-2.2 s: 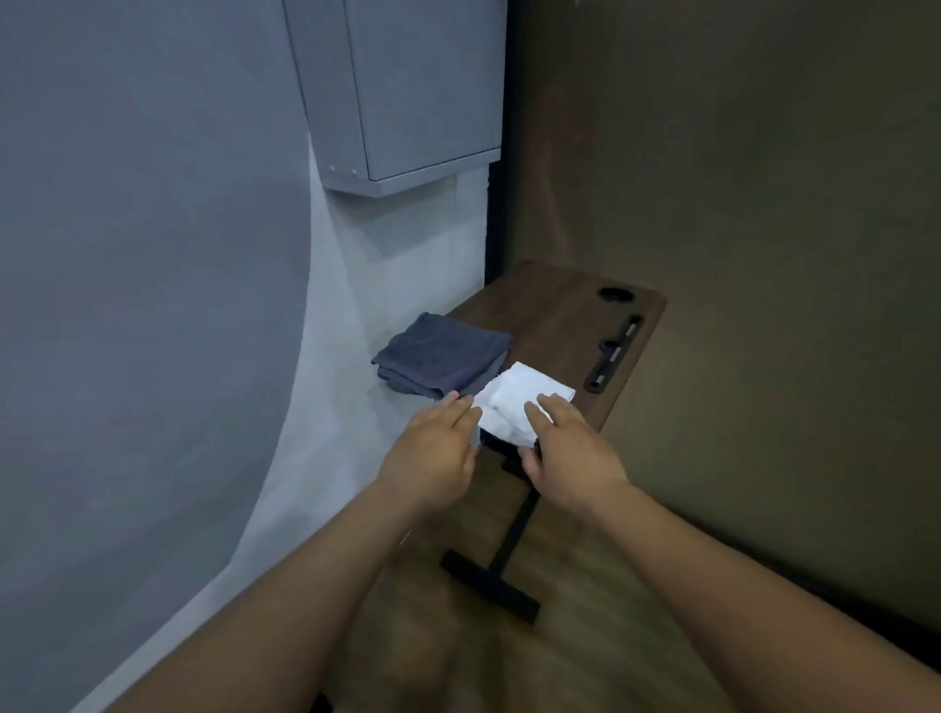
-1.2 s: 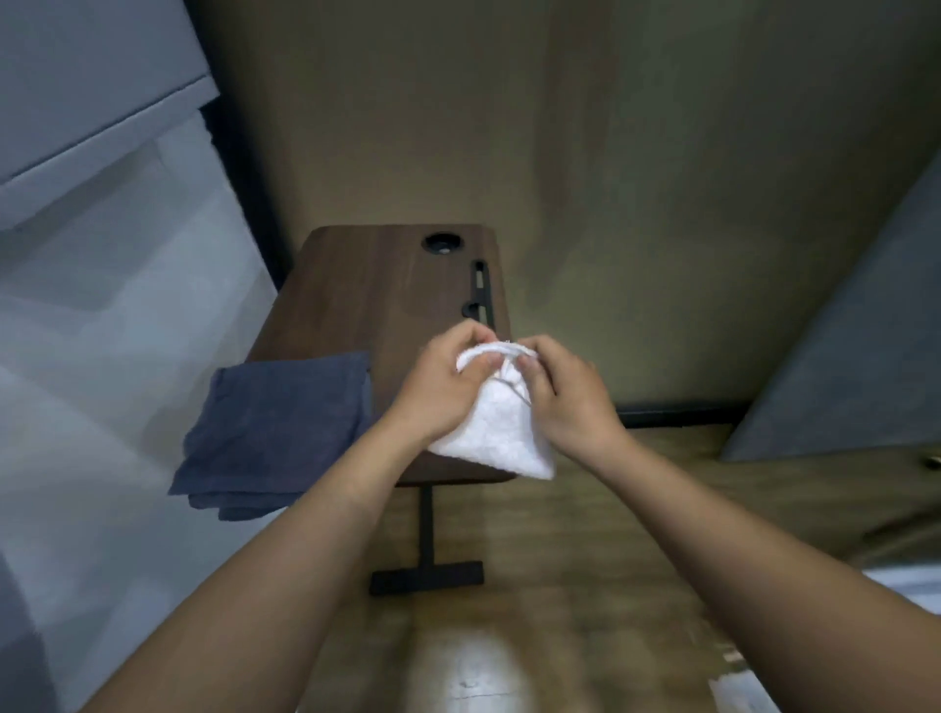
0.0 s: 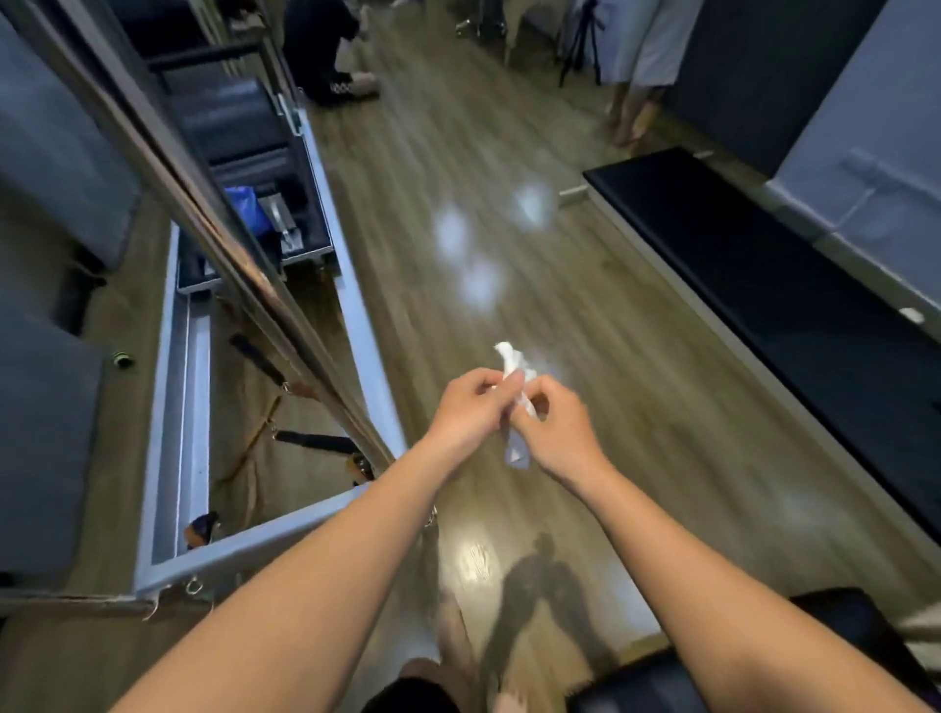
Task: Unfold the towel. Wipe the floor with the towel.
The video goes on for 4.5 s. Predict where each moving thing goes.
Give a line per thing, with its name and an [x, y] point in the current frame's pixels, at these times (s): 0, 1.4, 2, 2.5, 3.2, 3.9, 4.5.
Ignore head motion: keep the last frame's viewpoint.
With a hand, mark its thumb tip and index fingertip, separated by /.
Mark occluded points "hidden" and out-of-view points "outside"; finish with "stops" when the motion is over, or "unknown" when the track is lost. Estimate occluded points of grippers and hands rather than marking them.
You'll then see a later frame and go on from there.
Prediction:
white towel: [516, 404] [545, 413] [527, 443] [525, 441] [529, 441] stops
left hand: [522, 376]/[517, 393] [527, 416]/[532, 412] [504, 447]/[502, 451] [531, 456]/[517, 441] [533, 442]/[517, 431] [546, 450]/[531, 439] [540, 449]/[524, 438]
right hand: [508, 405]/[515, 412] [561, 401]/[559, 404] [550, 426]/[548, 429] [540, 435]/[532, 426] [546, 446]/[533, 434] [556, 443]/[542, 434] [545, 437]/[530, 432]

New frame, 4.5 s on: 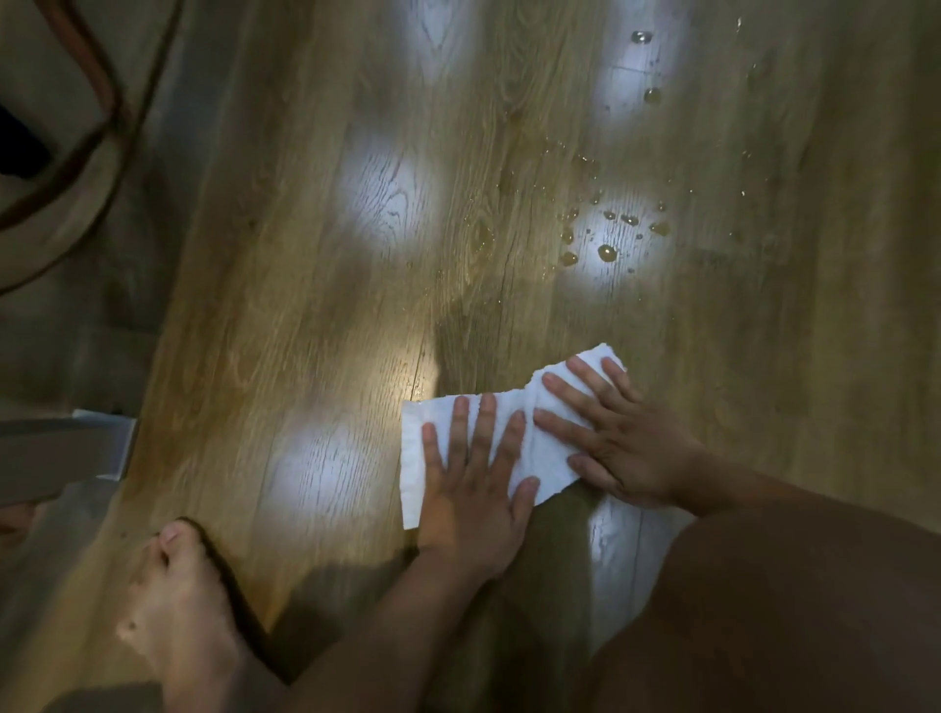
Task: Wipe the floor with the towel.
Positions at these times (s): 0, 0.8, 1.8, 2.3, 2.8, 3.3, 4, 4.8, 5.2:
white towel: [522, 441] [484, 340] [512, 465] [493, 371] [485, 322] [527, 478] [547, 423] [531, 385] [512, 295]
left hand: [530, 476]/[509, 410] [493, 368]/[470, 304] [515, 504]/[505, 445] [498, 399]/[490, 339] [496, 348]/[485, 288] [532, 527]/[517, 464] [559, 473]/[542, 403] [526, 430]/[527, 367] [515, 344]/[514, 271]
right hand: [568, 449]/[537, 404] [516, 356]/[496, 304] [555, 495]/[542, 439] [522, 390]/[511, 334] [514, 336]/[504, 283] [557, 494]/[548, 439] [573, 435]/[563, 378] [544, 408]/[543, 349] [531, 319]/[522, 263]

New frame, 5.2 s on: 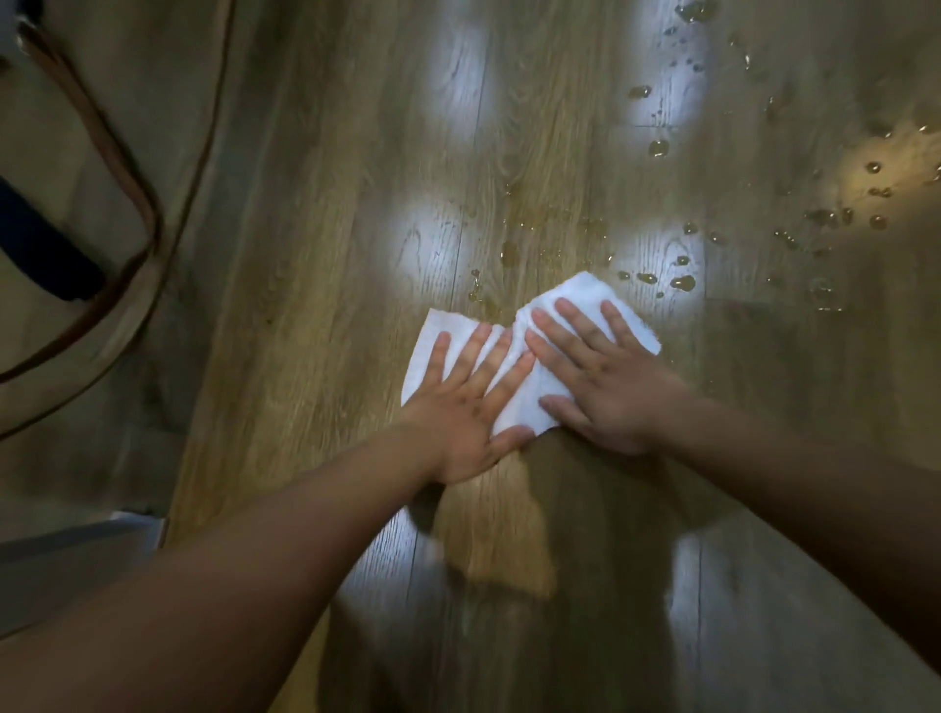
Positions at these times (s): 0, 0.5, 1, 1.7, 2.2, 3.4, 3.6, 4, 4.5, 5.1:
white towel: [523, 370] [519, 350] [518, 444] [487, 285] [518, 423] [467, 195] [465, 189] [469, 182] [541, 419] [535, 330]
left hand: [529, 425]/[523, 346] [520, 388]/[491, 311] [510, 477]/[493, 417] [509, 314]/[477, 254] [523, 452]/[498, 384] [492, 208]/[452, 162] [492, 203]/[450, 153] [489, 206]/[459, 158] [547, 476]/[522, 396] [566, 373]/[529, 294]
right hand: [545, 396]/[533, 335] [546, 396]/[537, 331] [528, 447]/[540, 390] [499, 289]/[494, 232] [539, 449]/[534, 386] [477, 198]/[467, 144] [476, 192]/[466, 140] [479, 190]/[472, 142] [559, 440]/[556, 377] [548, 351]/[547, 284]

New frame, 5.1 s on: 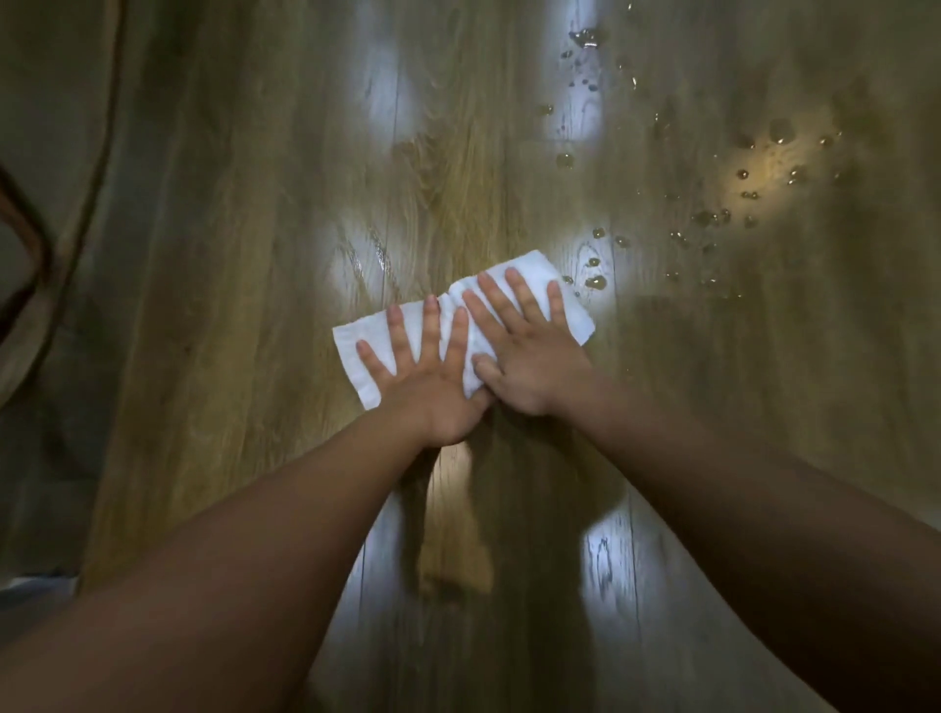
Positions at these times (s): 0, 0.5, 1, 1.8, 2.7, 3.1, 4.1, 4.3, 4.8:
white towel: [465, 335] [537, 554] [534, 440] [612, 506] [535, 506] [613, 530] [467, 486] [503, 492] [389, 338]
left hand: [498, 374]/[456, 301] [544, 607]/[523, 525] [526, 483]/[528, 405] [606, 554]/[601, 479] [522, 604]/[524, 540] [590, 605]/[599, 546] [440, 499]/[414, 475] [493, 545]/[477, 486] [443, 433]/[382, 353]
right hand: [478, 355]/[472, 291] [556, 596]/[556, 527] [555, 469]/[549, 406] [650, 545]/[654, 473] [534, 503]/[529, 445] [634, 537]/[618, 477] [526, 495]/[530, 487] [520, 489]/[509, 449] [375, 294]/[343, 246]

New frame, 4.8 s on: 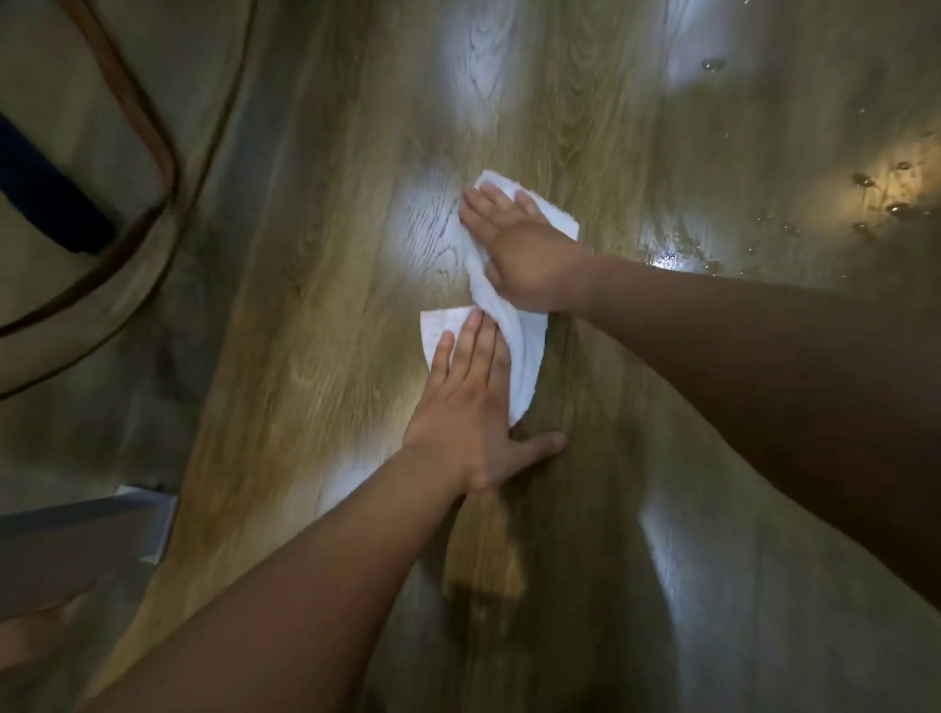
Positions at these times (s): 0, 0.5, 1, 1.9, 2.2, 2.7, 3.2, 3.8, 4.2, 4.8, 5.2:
white towel: [504, 306] [542, 314] [490, 368] [540, 390] [513, 280] [435, 280] [502, 269] [528, 285] [549, 377] [760, 460] [683, 393]
left hand: [554, 417]/[497, 321] [551, 392]/[500, 306] [535, 449]/[471, 363] [544, 477]/[484, 386] [499, 339]/[442, 285] [522, 349]/[450, 285] [528, 357]/[451, 279] [528, 352]/[452, 280] [523, 356]/[471, 292] [724, 561]/[728, 449] [711, 519]/[650, 452]
right hand: [493, 256]/[467, 199] [550, 268]/[581, 206] [480, 355]/[481, 300] [568, 362]/[540, 314] [548, 215]/[550, 163] [389, 256]/[360, 213] [518, 211]/[553, 154] [579, 261]/[612, 210] [615, 431]/[620, 358] [778, 396]/[856, 378] [637, 374]/[606, 319]

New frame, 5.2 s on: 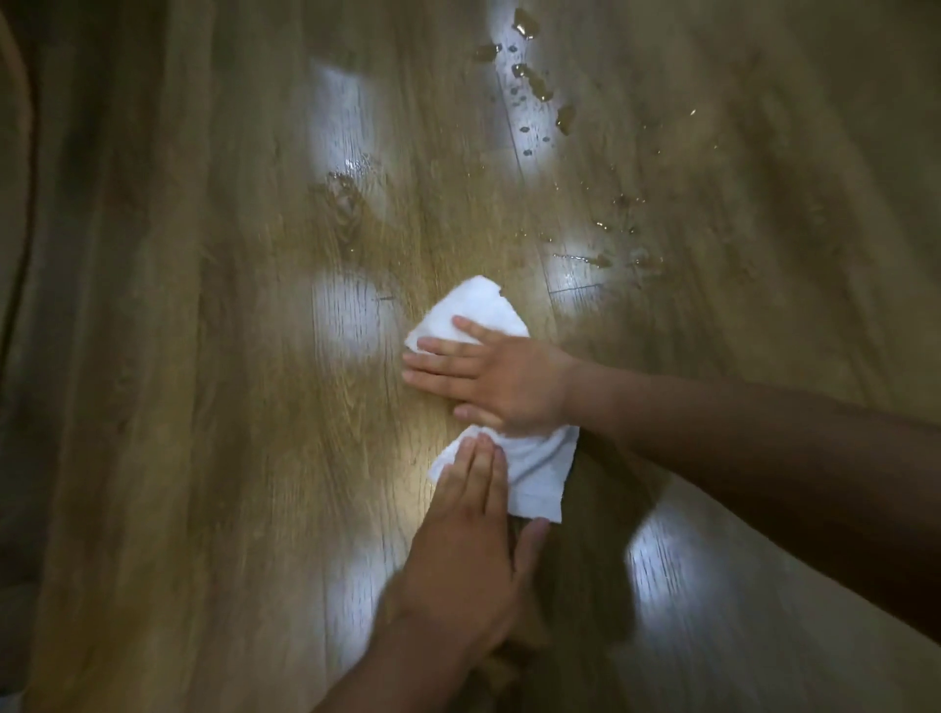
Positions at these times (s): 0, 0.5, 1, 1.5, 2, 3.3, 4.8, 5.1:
white towel: [497, 404] [646, 348] [631, 364] [567, 284] [686, 316] [597, 252] [510, 200] [655, 217]
left hand: [539, 511]/[493, 466] [448, 425]/[393, 357] [460, 429]/[387, 322] [455, 436]/[389, 319] [452, 439]/[385, 320] [451, 426]/[374, 318] [582, 330]/[521, 222] [586, 325]/[523, 205]
right hand: [455, 401]/[417, 362] [647, 282]/[660, 262] [637, 306]/[640, 282] [538, 249]/[540, 199] [701, 270]/[702, 250] [549, 211]/[583, 163] [451, 169]/[431, 133] [624, 184]/[601, 153]

